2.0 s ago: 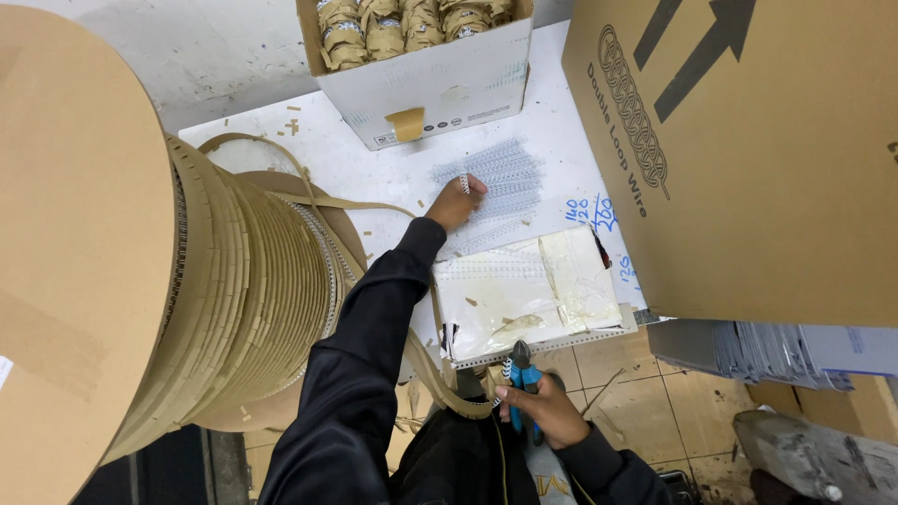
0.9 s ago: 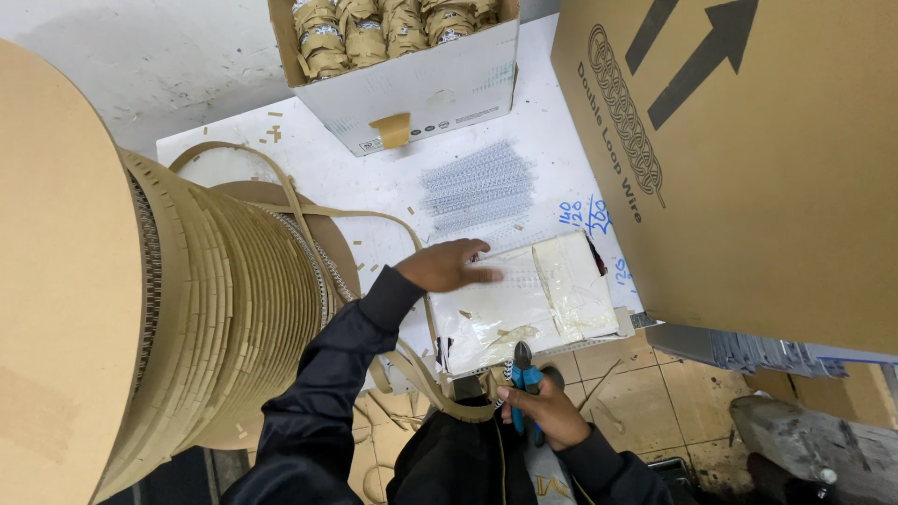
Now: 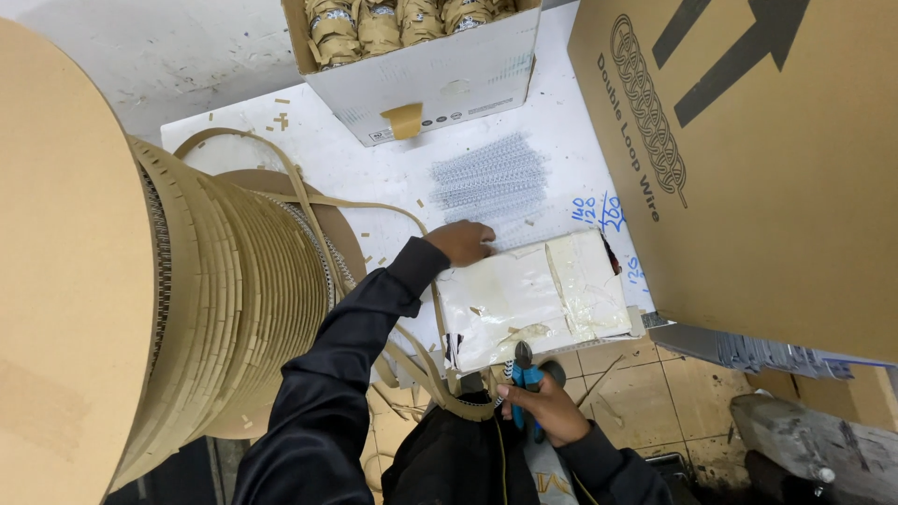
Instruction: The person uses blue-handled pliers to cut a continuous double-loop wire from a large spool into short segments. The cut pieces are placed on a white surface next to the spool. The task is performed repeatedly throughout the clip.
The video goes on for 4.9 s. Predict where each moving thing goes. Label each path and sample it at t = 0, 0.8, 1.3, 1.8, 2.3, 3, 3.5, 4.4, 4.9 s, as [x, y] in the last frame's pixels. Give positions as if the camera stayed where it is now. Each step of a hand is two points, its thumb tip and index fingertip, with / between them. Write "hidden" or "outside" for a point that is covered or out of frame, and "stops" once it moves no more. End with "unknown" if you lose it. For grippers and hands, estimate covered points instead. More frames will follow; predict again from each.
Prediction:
blue-handled pliers: [525, 377] [526, 379] [531, 381] [542, 381] [544, 393] [501, 400] [536, 392] [539, 360] [561, 358]
long double-loop wire strand: [501, 396] [502, 394] [511, 388] [515, 383] [477, 402] [433, 396] [384, 342] hidden hidden
brown paper strip: [445, 394] [445, 392] [445, 394] [442, 392] [371, 379] [343, 339] [236, 321] stops
bunch of cut wire segments: [502, 231] [501, 220] [497, 201] [483, 188] hidden hidden hidden hidden hidden
left hand: [493, 247]/[489, 249] [506, 242]/[485, 253] [493, 212]/[505, 205] [444, 232]/[452, 221] [454, 400]/[457, 389] [371, 368]/[377, 373] [340, 229]/[345, 207] outside unknown
right hand: [499, 386]/[503, 395] [499, 388]/[507, 397] [501, 396]/[509, 401] [514, 390]/[507, 388] [514, 402]/[511, 404] [472, 424]/[472, 417] [506, 400]/[490, 378] [517, 352]/[503, 345] [537, 351]/[525, 347]

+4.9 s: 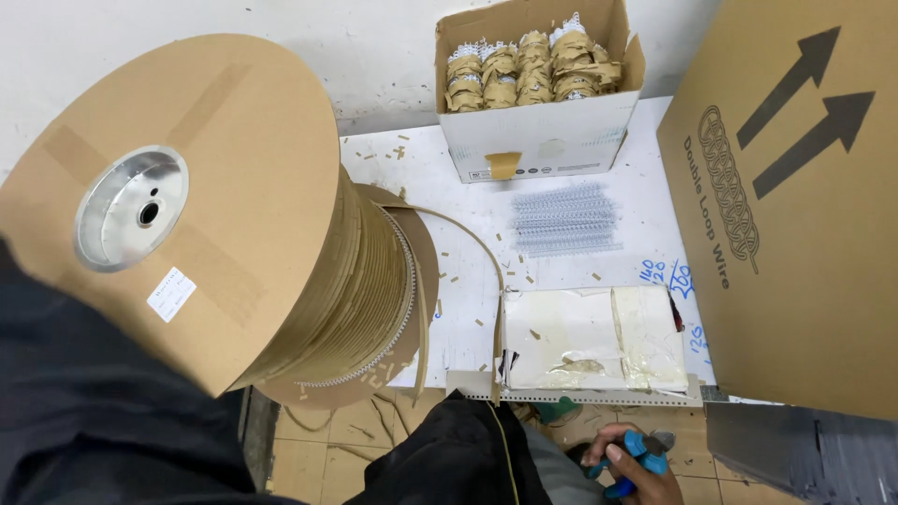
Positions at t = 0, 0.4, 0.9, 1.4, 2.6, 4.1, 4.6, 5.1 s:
blue-handled pliers: [638, 457] [594, 475] outside [664, 470] [654, 449] [652, 454] [677, 467] [589, 496]
long double-loop wire strand: hidden hidden outside [557, 464] [554, 420] [540, 475] [514, 496] outside
short wire segment: hidden hidden hidden hidden hidden [600, 423] [588, 430] [557, 354]
right hand: [613, 442]/[600, 434] [588, 460]/[565, 477] outside/[521, 502] [644, 442]/[641, 440] [644, 420]/[644, 428] [655, 417]/[639, 434] [655, 438]/[649, 436] [559, 498]/outside

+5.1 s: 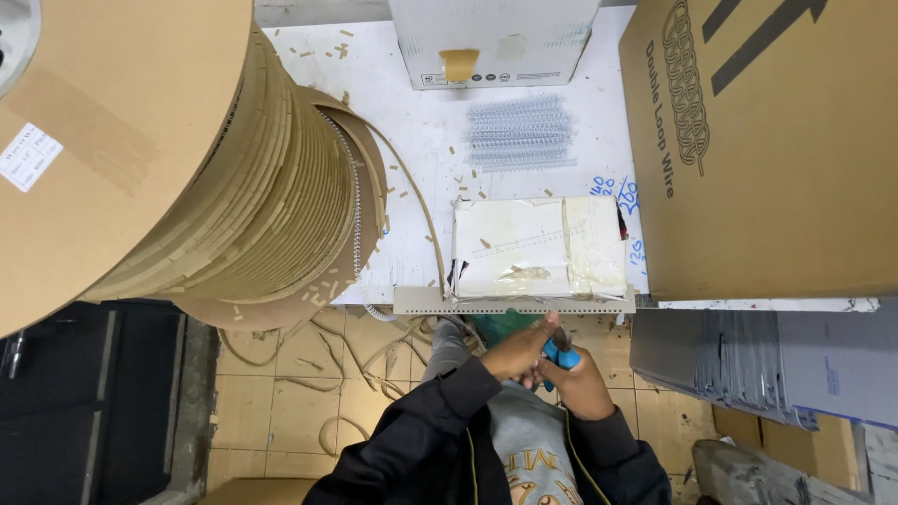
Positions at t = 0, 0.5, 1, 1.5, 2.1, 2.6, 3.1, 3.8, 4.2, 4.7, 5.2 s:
blue-handled pliers: [560, 355] [627, 329] [597, 345] [530, 335] [608, 331] [630, 335] [553, 357] [624, 334] [584, 335] [533, 337] [537, 348]
long double-loop wire strand: [540, 368] [530, 328] [513, 317] [504, 360] [516, 355] [496, 367] [537, 381] [534, 326] [502, 356] [505, 359] [514, 365]
short wire segment: hidden hidden hidden hidden [557, 314] [559, 322] [546, 247] stops
left hand: [557, 318]/[557, 313] [521, 338]/[510, 354] [516, 313]/[516, 330] [516, 315]/[524, 320] [522, 312]/[522, 316] [518, 325]/[519, 318] [545, 337]/[549, 317] [514, 342]/[511, 352] [516, 319]/[525, 327] [517, 319]/[527, 333] [531, 314]/[529, 335]
right hand: [534, 359]/[537, 373] [608, 310]/[616, 319] [587, 323]/[581, 339] [521, 339]/[530, 334] [608, 304]/[597, 315] [613, 313]/[612, 321] [528, 364]/[535, 377] [608, 316]/[618, 326] [566, 333]/[566, 342] [524, 345]/[534, 328] [520, 353]/[534, 368]

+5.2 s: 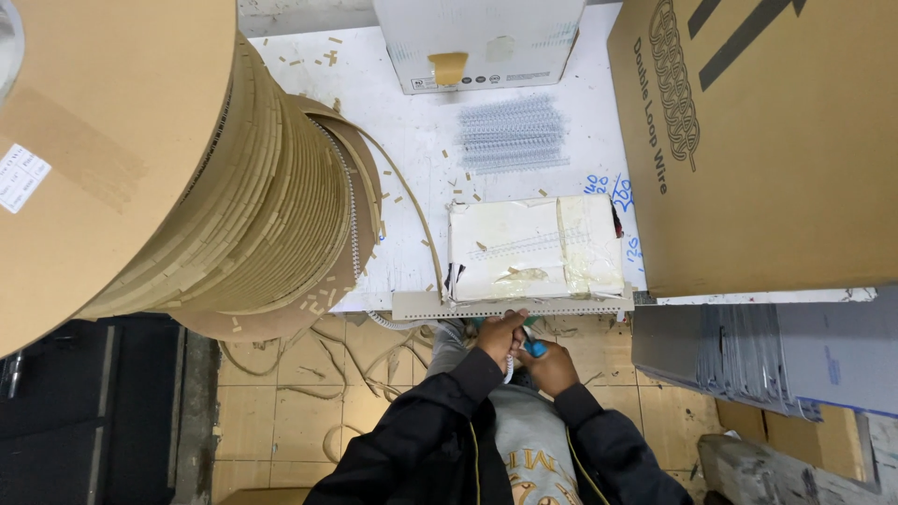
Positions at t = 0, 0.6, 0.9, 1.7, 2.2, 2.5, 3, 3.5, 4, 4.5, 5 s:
blue-handled pliers: [533, 346] [622, 335] [606, 287] [563, 337] [624, 332] [622, 331] [529, 336] [528, 339] [525, 343] [608, 336] [612, 315]
long double-loop wire strand: [509, 365] [507, 369] [482, 348] [527, 356] [522, 330] [514, 322] [501, 365] [508, 369] [507, 371] [516, 367] [485, 366]
short wire segment: hidden [562, 321] [532, 263] [525, 250] hidden hidden hidden hidden hidden hidden hidden
short wire segment: hidden hidden hidden hidden hidden hidden hidden hidden hidden [559, 317] [537, 310]
left hand: [525, 313]/[523, 334] [524, 326]/[525, 324] [490, 284]/[491, 273] [540, 313]/[548, 341] [505, 343]/[505, 350] [511, 322]/[507, 340] [508, 323]/[518, 327] [511, 321]/[522, 335] [524, 311]/[517, 338] [519, 318]/[525, 319] [492, 307]/[496, 301]
right hand: [516, 353]/[531, 367] [607, 312]/[604, 322] [597, 270]/[584, 266] [536, 334]/[538, 341] [606, 310]/[614, 316] [607, 310]/[609, 320] [527, 348]/[530, 336] [528, 347]/[529, 332] [515, 352]/[526, 361] [602, 308]/[596, 318] [599, 293]/[594, 296]

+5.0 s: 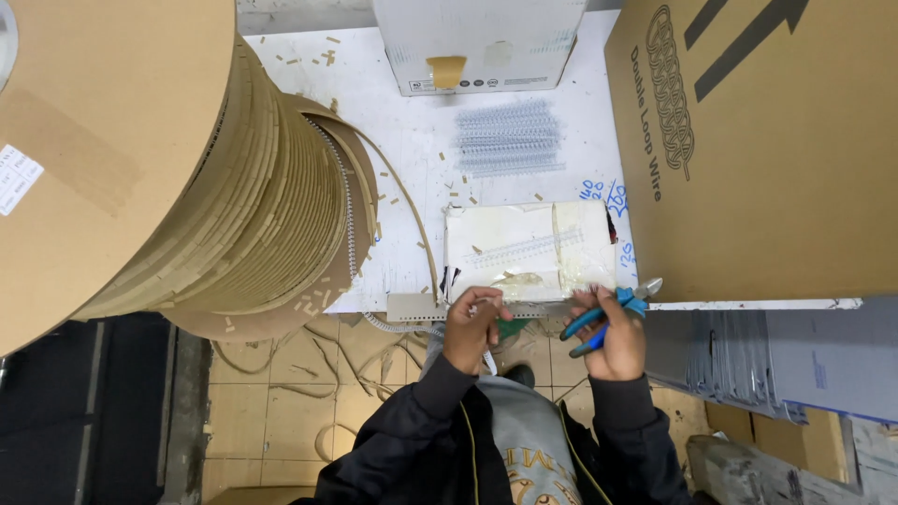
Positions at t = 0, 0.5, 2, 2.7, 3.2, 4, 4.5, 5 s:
blue-handled pliers: [615, 310] [587, 284] [614, 340] [526, 342] [606, 340] [597, 283] [541, 341] [619, 337]
long double-loop wire strand: [488, 359] [483, 347] [498, 353] [506, 367] [524, 370] [498, 351] [500, 376] [521, 337]
short wire segment: [540, 304] [526, 250] hidden hidden hidden hidden hidden hidden
short wire segment: hidden hidden hidden hidden [560, 319] [532, 251] hidden hidden
left hand: [496, 301]/[499, 295] [492, 282]/[502, 279] [513, 322]/[510, 342] [523, 317]/[527, 332] [525, 321]/[529, 321] [488, 285]/[487, 267] [526, 311]/[538, 328] [518, 351]/[515, 356]
right hand: [602, 288]/[596, 291] [562, 276]/[557, 266] [603, 315]/[601, 327] [517, 350]/[522, 361] [598, 315]/[590, 324] [590, 265]/[571, 263] [510, 353]/[516, 353] [601, 315]/[603, 321]

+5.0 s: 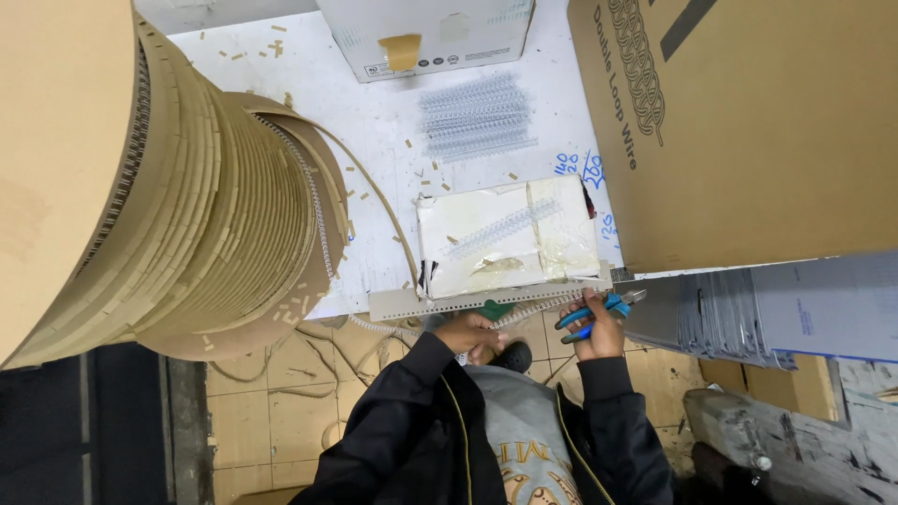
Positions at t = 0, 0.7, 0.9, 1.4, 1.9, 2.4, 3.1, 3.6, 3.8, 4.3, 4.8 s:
blue-handled pliers: [603, 310] [608, 310] [567, 322] [514, 315] [564, 318] [604, 313] [560, 254] [553, 321] [602, 306] [608, 306] [602, 311]
long double-loop wire strand: [505, 321] [491, 314] [484, 353] [492, 348] [504, 357] [501, 361] [473, 344] [520, 342] [520, 324] [500, 303] [491, 303]
short wire segment: hidden hidden hidden hidden [538, 299] [551, 309] [508, 230] hidden hidden hidden hidden
left hand: [503, 336]/[500, 342] [495, 303]/[492, 330] [497, 307]/[508, 313] [494, 304]/[498, 302] [509, 300]/[512, 303] [514, 314]/[521, 308] [462, 275]/[463, 253] [523, 301]/[536, 333] [522, 343]/[519, 351] [490, 315]/[484, 330] [495, 306]/[503, 323]
right hand: [584, 290]/[586, 296] [591, 287]/[595, 293] [550, 310]/[549, 324] [510, 325]/[516, 312] [551, 306]/[549, 321] [590, 296]/[588, 307] [546, 239]/[532, 232] [524, 316]/[529, 320] [582, 286]/[585, 296] [591, 286]/[595, 292] [592, 296]/[586, 308]

